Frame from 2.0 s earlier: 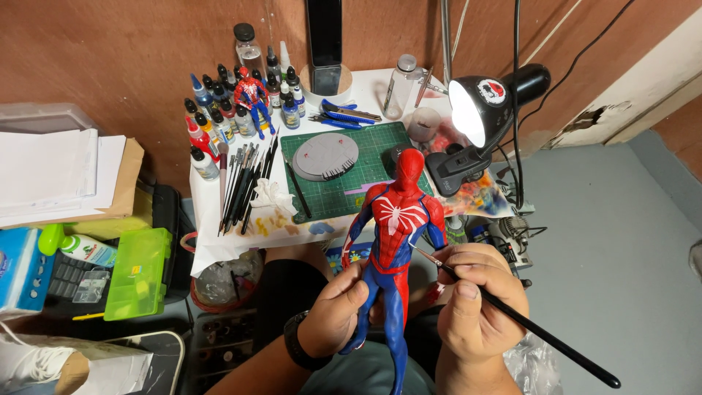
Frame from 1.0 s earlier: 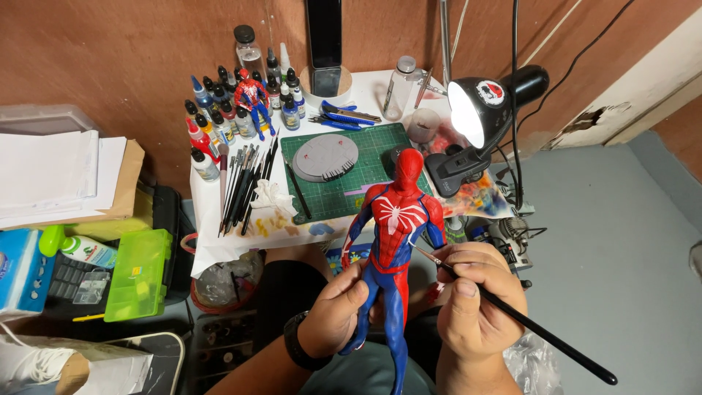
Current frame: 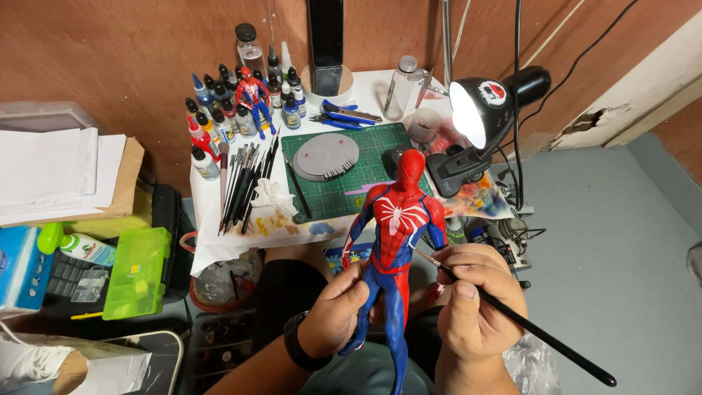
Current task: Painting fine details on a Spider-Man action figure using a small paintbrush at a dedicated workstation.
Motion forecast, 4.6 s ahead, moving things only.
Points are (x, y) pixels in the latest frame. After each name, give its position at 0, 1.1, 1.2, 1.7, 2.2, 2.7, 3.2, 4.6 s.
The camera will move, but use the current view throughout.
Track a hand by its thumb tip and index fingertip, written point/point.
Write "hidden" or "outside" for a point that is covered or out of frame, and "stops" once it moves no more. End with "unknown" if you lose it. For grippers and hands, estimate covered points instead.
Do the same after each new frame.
large Spider-Man action figure: (392, 261) (392, 262) (392, 262) (393, 262) (393, 262) (393, 261) (394, 262) (348, 229)
long black-handled fine paintbrush: (514, 316) (518, 314) (517, 313) (513, 314) (517, 311) (514, 314) (517, 310) (503, 238)
left hand: (368, 283)/(385, 265) (367, 284)/(384, 264) (367, 283)/(384, 265) (367, 282)/(384, 265) (368, 282)/(385, 266) (368, 281)/(385, 265) (369, 283)/(386, 267) (335, 254)/(346, 237)
right hand: (463, 282)/(456, 272) (469, 283)/(463, 272) (467, 281)/(462, 270) (463, 282)/(455, 272) (467, 280)/(460, 268) (463, 281)/(456, 272) (469, 277)/(462, 267) (480, 220)/(484, 215)

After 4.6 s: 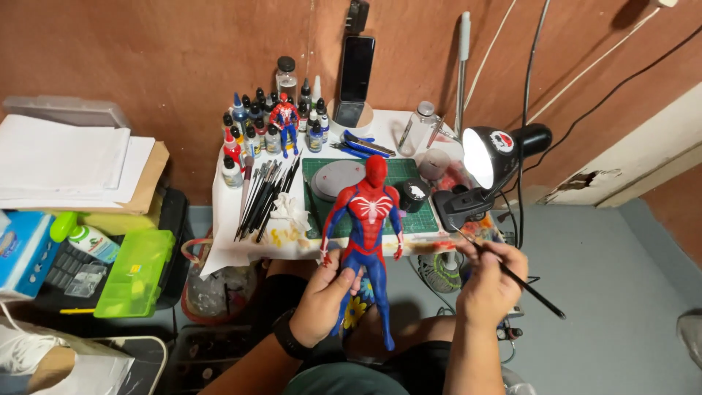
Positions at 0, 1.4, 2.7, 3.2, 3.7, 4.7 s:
long black-handled fine paintbrush: (508, 272) (498, 291) (440, 307) (441, 314) (444, 311) (439, 313)
left hand: (351, 270)/(362, 255) (348, 265)/(360, 252) (376, 265)/(382, 239) (378, 267)/(385, 237) (378, 267)/(387, 247) (376, 269)/(385, 252)
right hand: (488, 253)/(492, 249) (480, 276)/(476, 260) (412, 273)/(415, 267) (408, 278)/(414, 275) (410, 277)/(417, 274) (405, 276)/(411, 272)

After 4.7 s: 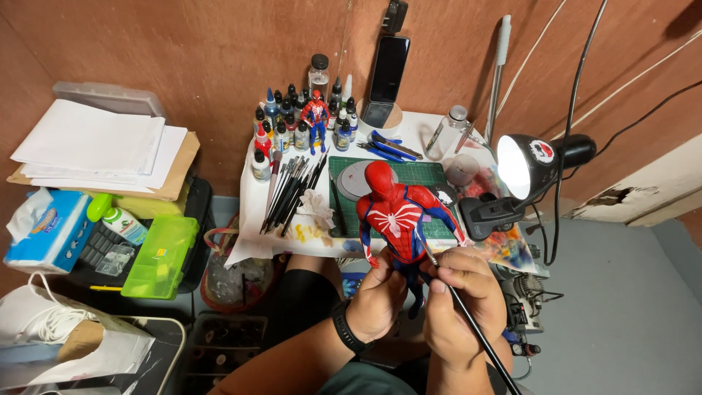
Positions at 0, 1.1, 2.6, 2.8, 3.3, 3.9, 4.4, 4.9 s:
large Spider-Man action figure: (405, 250) (405, 250) (405, 250) (405, 250) (405, 251) (392, 230) (384, 228) (389, 241)
long black-handled fine paintbrush: (473, 323) (473, 323) (476, 325) (477, 326) (477, 327) (524, 359) (547, 338) (537, 345)
left hand: (402, 272)/(412, 255) (402, 271)/(411, 253) (401, 271)/(413, 254) (400, 272)/(412, 252) (398, 272)/(413, 252) (383, 251)/(395, 235) (366, 249)/(385, 237) (368, 259)/(384, 259)
right hand: (438, 281)/(444, 278) (438, 280)/(442, 277) (440, 284)/(445, 282) (440, 284)/(445, 283) (441, 284)/(445, 283) (509, 349)/(518, 343) (537, 331)/(544, 327) (522, 328)/(529, 327)

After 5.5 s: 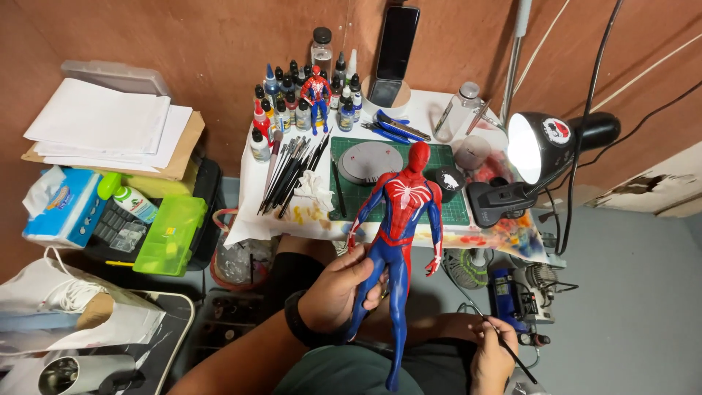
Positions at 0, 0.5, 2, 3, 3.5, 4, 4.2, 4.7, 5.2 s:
large Spider-Man action figure: (394, 244) (395, 249) (372, 247) (407, 280) (408, 287) stops
long black-handled fine paintbrush: (499, 338) (497, 335) (514, 268) (537, 316) (535, 341) stops
left hand: (374, 261)/(387, 258) (372, 264)/(383, 267) (350, 264)/(366, 257) (372, 291)/(389, 295) (371, 293)/(391, 300) (373, 296)/(398, 293) (372, 296)/(399, 288) (373, 295)/(390, 301) (374, 295)/(385, 303)
right hand: (488, 322)/(489, 320) (486, 321)/(486, 318) (494, 261)/(482, 257) (498, 300)/(488, 288) (494, 319)/(488, 308) (481, 319)/(478, 306) (479, 318)/(477, 306) stops

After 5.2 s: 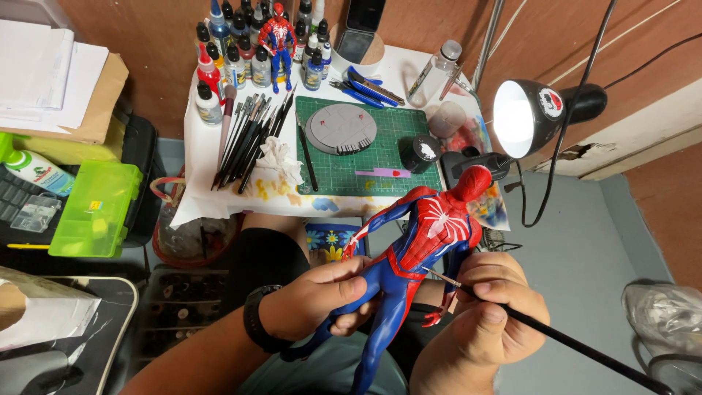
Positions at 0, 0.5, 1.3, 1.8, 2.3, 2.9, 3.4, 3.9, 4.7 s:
right hand: (492, 309)/(480, 290) (494, 308)/(483, 290) (494, 308)/(483, 290) (495, 306)/(485, 288) (498, 306)/(487, 288) (500, 304)/(490, 288) (503, 303)/(491, 285) (504, 301)/(492, 284) (503, 309)/(491, 293)

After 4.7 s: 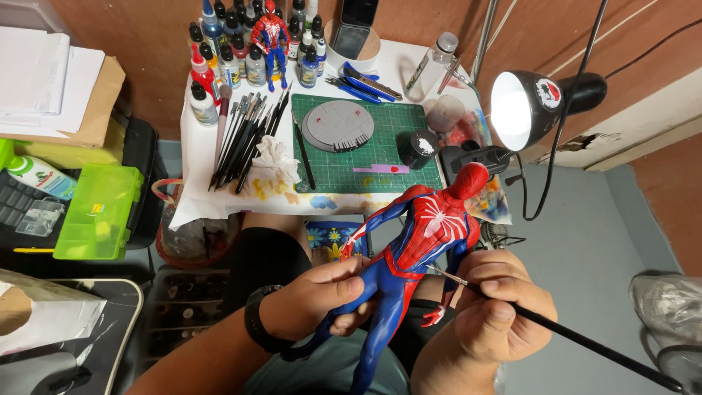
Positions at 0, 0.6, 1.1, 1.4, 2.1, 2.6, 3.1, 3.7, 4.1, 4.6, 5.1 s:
right hand: (500, 305)/(488, 289) (493, 305)/(483, 286) (493, 301)/(483, 285) (494, 303)/(484, 285) (497, 300)/(486, 284) (500, 299)/(488, 281) (500, 296)/(489, 280) (503, 294)/(492, 279) (519, 296)/(505, 282) (499, 298)/(488, 282) (496, 297)/(486, 283)

